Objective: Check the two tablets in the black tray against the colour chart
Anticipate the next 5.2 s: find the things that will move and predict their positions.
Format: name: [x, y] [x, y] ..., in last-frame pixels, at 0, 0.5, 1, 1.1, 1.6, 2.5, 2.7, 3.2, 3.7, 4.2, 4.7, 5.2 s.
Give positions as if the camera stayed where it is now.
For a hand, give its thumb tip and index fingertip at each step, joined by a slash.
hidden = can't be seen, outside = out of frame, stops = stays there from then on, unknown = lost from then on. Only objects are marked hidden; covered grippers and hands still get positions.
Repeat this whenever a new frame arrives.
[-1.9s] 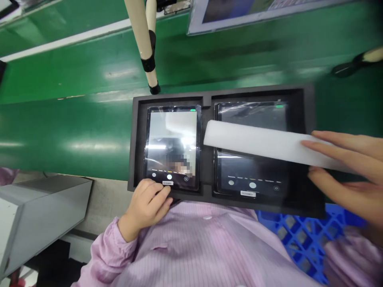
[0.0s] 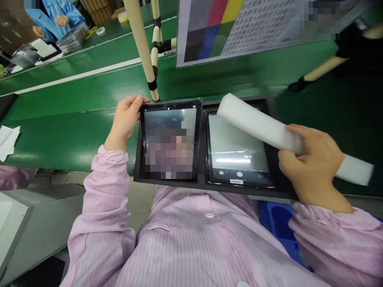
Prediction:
white foam strip: [293, 142] [302, 143] [302, 144] [304, 145] [304, 142] [304, 145] [308, 144] outside [373, 160] [360, 147] [353, 143] [350, 142]
black tablet: [171, 142] [170, 143] [171, 143] [171, 143] [171, 144] [169, 143] [170, 144] [165, 146] [182, 150] stops
black tablet: [238, 149] [238, 149] [238, 149] [238, 149] [238, 149] [238, 149] [238, 149] [238, 149] [238, 149] [234, 147] [258, 138] [261, 142]
left hand: [142, 95]/[147, 104] [142, 106]/[147, 111] unknown
right hand: [279, 149]/[284, 129] [284, 147]/[296, 128] [285, 148]/[294, 129] [286, 148]/[295, 129] [286, 150]/[297, 130] [289, 150]/[296, 129] [291, 150]/[298, 129] [380, 171]/outside [355, 156]/[368, 137] [330, 134]/[334, 119] [327, 133]/[334, 118] [327, 133]/[335, 116]

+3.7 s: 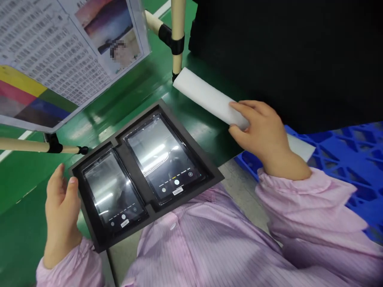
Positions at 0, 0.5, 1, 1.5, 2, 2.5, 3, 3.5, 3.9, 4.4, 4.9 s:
white foam strip: [242, 118] [233, 110] [229, 109] [227, 110] [228, 109] [249, 135] [269, 151] [276, 150] [278, 147] [265, 135] [269, 135]
black tablet: [162, 157] [164, 156] [158, 157] [158, 165] [159, 162] [159, 163] [157, 163] [160, 162] [163, 158] stops
left hand: [79, 177]/[73, 163] [134, 136]/[134, 131] [106, 124]/[108, 131] [103, 135]/[102, 138] [113, 134]/[112, 135] [110, 135]/[108, 138] [107, 134]/[106, 138] [108, 132]/[108, 134] [119, 126]/[123, 130] [153, 119]/[156, 123] [136, 131]/[137, 133]
right hand: [230, 124]/[229, 105] [211, 112]/[208, 99] [209, 112]/[208, 98] [209, 112]/[207, 97] [210, 112]/[207, 97] [243, 145]/[238, 126] [252, 155]/[244, 146] [256, 152]/[251, 145] [255, 149]/[249, 143] [257, 143]/[260, 127] [257, 142]/[258, 126]

